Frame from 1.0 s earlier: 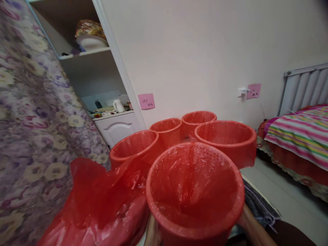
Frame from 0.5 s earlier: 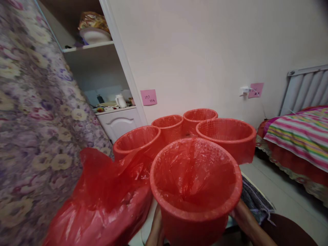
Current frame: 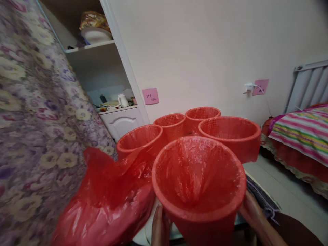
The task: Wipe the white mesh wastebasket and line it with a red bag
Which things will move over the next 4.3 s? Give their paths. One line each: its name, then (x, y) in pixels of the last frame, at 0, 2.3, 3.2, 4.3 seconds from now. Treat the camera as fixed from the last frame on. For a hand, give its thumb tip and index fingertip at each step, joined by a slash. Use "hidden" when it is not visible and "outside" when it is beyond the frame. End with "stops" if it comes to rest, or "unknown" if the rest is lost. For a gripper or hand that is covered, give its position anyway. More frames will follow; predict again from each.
right hand: (235, 184)/(230, 182) (228, 186)/(224, 182) (233, 197)/(229, 190) (236, 195)/(232, 191)

